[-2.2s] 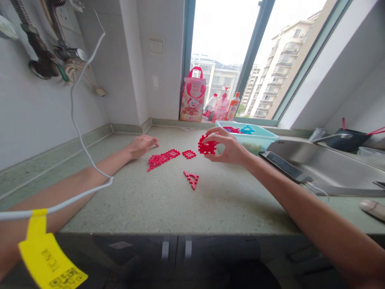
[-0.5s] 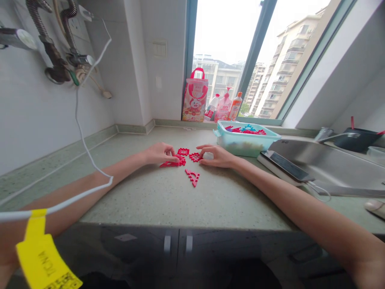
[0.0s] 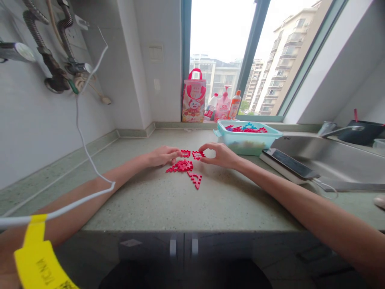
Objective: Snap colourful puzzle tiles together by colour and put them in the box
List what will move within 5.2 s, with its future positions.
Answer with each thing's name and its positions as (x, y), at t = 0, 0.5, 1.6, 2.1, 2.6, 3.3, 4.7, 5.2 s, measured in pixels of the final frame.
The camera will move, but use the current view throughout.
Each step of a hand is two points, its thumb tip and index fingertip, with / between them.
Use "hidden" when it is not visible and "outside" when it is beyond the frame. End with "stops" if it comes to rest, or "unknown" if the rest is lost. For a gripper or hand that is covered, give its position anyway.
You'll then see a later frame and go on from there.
red square puzzle tile: (198, 155) (188, 166) (196, 178) (199, 177) (210, 154) hidden hidden hidden
red square puzzle tile: (186, 153) (181, 154) (180, 165) (178, 165) (170, 154) (169, 149) hidden hidden
red triangular puzzle tile: (196, 181) (196, 181) (193, 185) (197, 182) (207, 156) hidden hidden hidden
stack of red puzzle tiles: (180, 167) (180, 167) (186, 168) (186, 168) (179, 157) (179, 148) hidden hidden
left hand: (182, 156)/(181, 160) (178, 159)/(180, 157) (184, 173)/(184, 167) (180, 172)/(178, 168) (174, 161)/(171, 159) (175, 155)/(172, 152) (220, 148)/(209, 123) unknown
right hand: (200, 161)/(198, 155) (190, 172)/(186, 168) (198, 192)/(200, 183) (207, 190)/(203, 180) (218, 162)/(213, 153) (254, 125)/(254, 135) (177, 165)/(184, 127) (165, 165)/(173, 173)

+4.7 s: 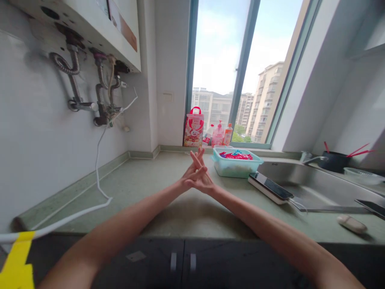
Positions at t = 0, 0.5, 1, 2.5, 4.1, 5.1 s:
light blue plastic box: (236, 162) (236, 162) (236, 162) (236, 162) (195, 154) (186, 161)
right hand: (181, 183)/(188, 153) (172, 183)/(177, 190) (180, 176)/(181, 175) (207, 181)/(205, 185) (202, 170)/(197, 171) (221, 162)/(224, 150)

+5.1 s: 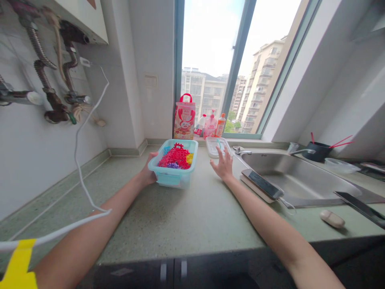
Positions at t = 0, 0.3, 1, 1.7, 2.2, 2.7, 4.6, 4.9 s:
light blue plastic box: (176, 163) (176, 163) (177, 176) hidden hidden (182, 204) (180, 189) (185, 170)
white lid with blue handle: (218, 147) (217, 146) (218, 140) (199, 153) (181, 179) (178, 180) (180, 170) (185, 155)
left hand: (159, 154)/(171, 158) (160, 153)/(174, 157) (160, 155)/(177, 163) unknown
right hand: (213, 159)/(217, 147) (211, 153)/(215, 146) (215, 150)/(218, 142) (213, 152)/(219, 157) (193, 168)/(194, 175) (193, 177)/(189, 177) (202, 169)/(196, 155) (203, 156)/(197, 148)

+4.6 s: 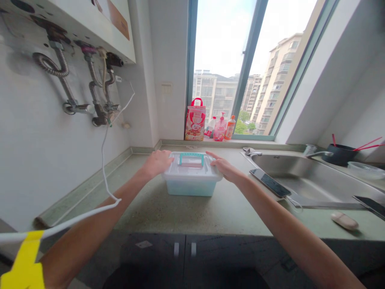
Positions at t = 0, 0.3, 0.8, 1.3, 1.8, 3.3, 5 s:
light blue plastic box: (191, 181) (196, 166) (201, 159) (203, 157) (203, 157) (203, 157) (190, 179)
white lid with blue handle: (192, 165) (196, 153) (201, 147) (203, 146) (203, 146) (203, 146) (190, 164)
left hand: (173, 159)/(171, 156) (175, 147)/(175, 147) (186, 144)/(182, 144) (179, 148)/(181, 156) (180, 179)/(171, 181) (177, 180)/(169, 181) unknown
right hand: (211, 165)/(205, 152) (212, 154)/(206, 147) (216, 147)/(218, 141) (205, 170)/(203, 170) (202, 176)/(206, 182) (225, 153)/(225, 146) (212, 157)/(213, 155)

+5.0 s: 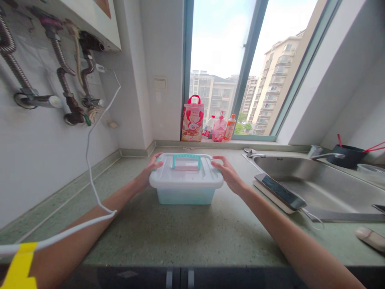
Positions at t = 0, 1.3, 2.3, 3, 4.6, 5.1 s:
light blue plastic box: (186, 188) (187, 189) (186, 188) (187, 179) (189, 178) (185, 179)
white lid with blue handle: (186, 169) (187, 169) (185, 169) (228, 140) (230, 149) (230, 149)
right hand: (212, 162)/(212, 159) (215, 169)/(207, 163) (193, 165)/(190, 164) (234, 145)/(234, 141) (220, 160)/(217, 156) (206, 175)/(202, 165)

